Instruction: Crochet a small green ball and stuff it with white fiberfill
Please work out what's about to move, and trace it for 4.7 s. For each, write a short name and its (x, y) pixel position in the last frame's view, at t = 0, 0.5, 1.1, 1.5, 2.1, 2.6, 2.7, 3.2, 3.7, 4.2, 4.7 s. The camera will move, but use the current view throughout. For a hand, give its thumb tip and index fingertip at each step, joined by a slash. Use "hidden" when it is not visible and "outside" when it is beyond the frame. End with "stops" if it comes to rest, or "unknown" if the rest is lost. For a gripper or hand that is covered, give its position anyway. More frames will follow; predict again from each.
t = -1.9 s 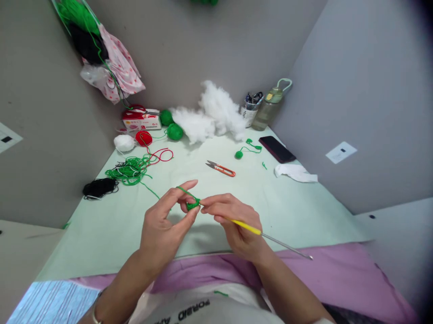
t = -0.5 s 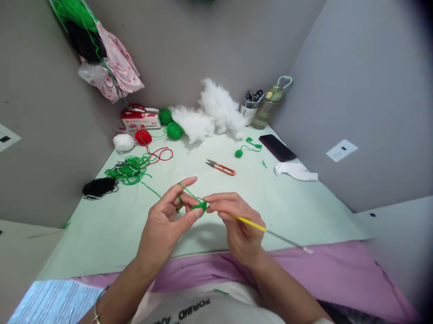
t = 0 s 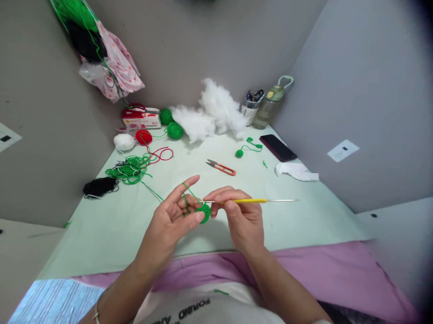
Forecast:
yellow-handled crochet hook: (250, 201) (250, 206) (247, 191) (252, 222) (247, 220) (242, 229) (242, 236) (240, 222) (217, 255) (223, 253) (252, 206)
small green crochet piece: (204, 213) (202, 213) (200, 212) (195, 209) (193, 207) (195, 206) (194, 207) (192, 205) (198, 207) (197, 207) (198, 214)
left hand: (205, 208)/(196, 176) (203, 208)/(194, 177) (202, 208)/(192, 175) (198, 205)/(189, 178) (198, 203)/(190, 178) (197, 203)/(189, 181) (197, 203)/(189, 180) (197, 203)/(189, 180) (200, 205)/(189, 176) (203, 206)/(185, 174) (203, 213)/(198, 180)
right hand: (226, 201)/(214, 202) (223, 205)/(211, 206) (229, 195)/(220, 201) (218, 215)/(205, 218) (213, 215)/(201, 219) (212, 216)/(200, 219) (212, 215)/(199, 219) (211, 214)/(198, 217) (204, 219)/(190, 217) (208, 218)/(193, 217) (224, 208)/(214, 208)

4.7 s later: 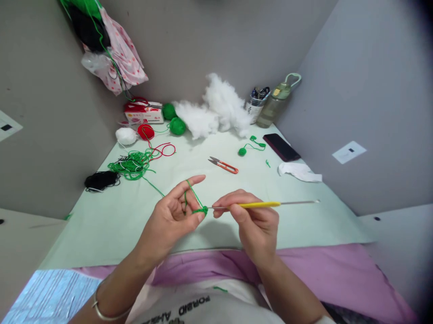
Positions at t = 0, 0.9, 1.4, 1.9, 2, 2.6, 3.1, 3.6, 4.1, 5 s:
yellow-handled crochet hook: (258, 205) (228, 244) (243, 202) (241, 154) (240, 143) (212, 185) stops
small green crochet piece: (202, 212) (204, 218) (207, 210) (208, 192) (207, 184) (187, 164) (193, 170) (200, 169) (198, 178) (213, 160)
left hand: (207, 210)/(202, 177) (209, 200)/(209, 181) (213, 204)/(201, 202) (217, 191)/(211, 188) (216, 185)/(210, 182) (187, 158)/(186, 160) (199, 173)/(196, 168) (195, 164)/(196, 164) (203, 173)/(199, 175) (191, 174)/(189, 175)
right hand: (229, 206)/(220, 206) (213, 212)/(202, 208) (214, 200)/(206, 199) (224, 151)/(219, 152) (223, 142)/(221, 145) (206, 166)/(204, 159) (197, 161)/(200, 164) (203, 155)/(207, 159) (195, 164)/(200, 163) (208, 164)/(209, 161)

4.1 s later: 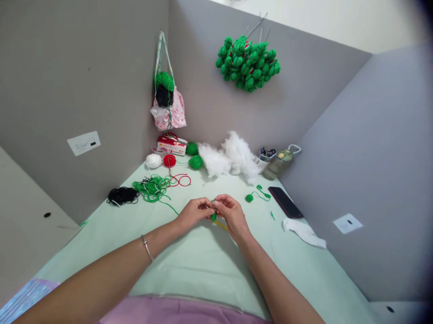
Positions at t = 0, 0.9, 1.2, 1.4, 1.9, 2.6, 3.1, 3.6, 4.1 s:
small green crochet piece: (213, 215) (227, 201) (228, 191) (234, 189) (246, 189) (263, 188) (220, 201) (216, 204) (215, 208)
loose tangle of green yarn: (153, 187) (165, 191) (172, 202) (167, 197) (157, 167) (158, 173) (159, 178) stops
left hand: (219, 212)/(214, 211) (211, 210)/(207, 210) (223, 234)/(221, 231) (205, 205)/(207, 201) (154, 164)/(152, 166) (183, 173)/(186, 167) (220, 202)/(215, 201) (215, 207)/(213, 206) (212, 203)/(211, 202)
right hand: (214, 201)/(216, 201) (222, 203)/(223, 201) (232, 196)/(228, 193) (242, 192)/(237, 191) unknown

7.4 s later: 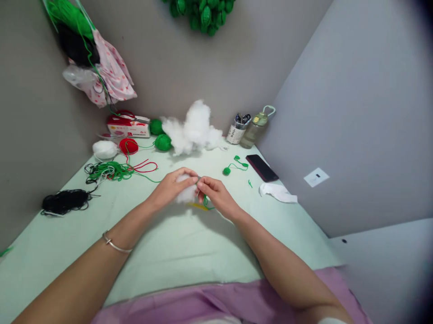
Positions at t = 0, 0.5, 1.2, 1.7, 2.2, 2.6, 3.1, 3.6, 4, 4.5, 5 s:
small green crochet piece: (195, 181) (190, 184) (191, 184) (197, 178) (213, 173) (194, 183) (191, 185) (202, 185) (197, 181) hidden hidden
tuft of white fiberfill: (187, 189) (182, 194) (176, 187) (186, 188) (148, 170) (185, 192) (184, 194) (187, 193) (195, 198) (189, 192) (190, 194)
left hand: (199, 178)/(196, 177) (191, 186)/(187, 182) (186, 177)/(183, 172) (193, 180)/(191, 179) (158, 157)/(150, 156) (195, 189)/(189, 181) (189, 189)/(186, 187) (190, 179)/(189, 186) (196, 191)/(193, 186) (189, 183)/(187, 177) (190, 186)/(187, 182)
right hand: (196, 181)/(198, 193) (197, 180)/(201, 190) (192, 186)/(195, 195) (199, 178)/(202, 187) (211, 174)/(213, 182) (197, 188)/(200, 195) (194, 189)/(194, 196) (197, 186)/(201, 192) (195, 185)/(202, 192) (198, 186)/(201, 192) (198, 182)/(202, 190)

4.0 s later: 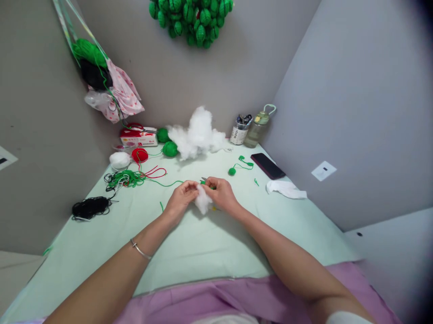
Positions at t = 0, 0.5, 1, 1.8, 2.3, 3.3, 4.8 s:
tuft of white fiberfill: (202, 199) (197, 193) (198, 195) (201, 192) (198, 192) (191, 193) (192, 194)
left hand: (203, 192)/(200, 187) (196, 185)/(194, 179) (197, 187)/(194, 184) (199, 187)/(199, 188) (200, 188)/(198, 185) (192, 191)/(191, 187) (197, 177)/(192, 186)
right hand: (202, 187)/(208, 193) (204, 188)/(208, 193) (205, 184)/(209, 191) (208, 189)/(208, 191) (206, 188)/(207, 192) (200, 192)/(198, 197) (202, 191)/(205, 194)

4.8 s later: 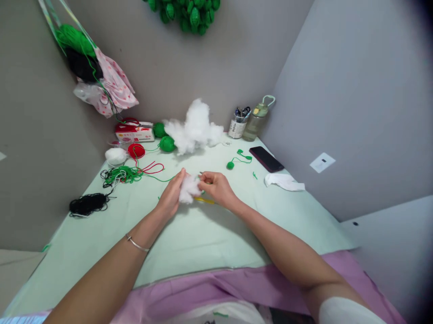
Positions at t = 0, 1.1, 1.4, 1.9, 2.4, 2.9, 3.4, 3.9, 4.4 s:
tuft of white fiberfill: (189, 188) (192, 194) (192, 195) (190, 198) (192, 194) (189, 193) (188, 193) (193, 190) (190, 197)
left hand: (194, 171)/(189, 181) (200, 184)/(195, 182) (199, 185)/(190, 183) (194, 184)/(186, 184) (200, 182)/(194, 182) (194, 179)/(185, 179) (195, 181)/(187, 182) (199, 180)/(193, 182) (197, 182)/(189, 184)
right hand: (200, 185)/(203, 188) (200, 183)/(205, 187) (202, 186)/(202, 187) (199, 192)/(197, 192) (200, 183)/(204, 186) (196, 186)/(198, 190) (200, 185)/(198, 180) (200, 181)/(205, 185) (198, 193)/(200, 191)

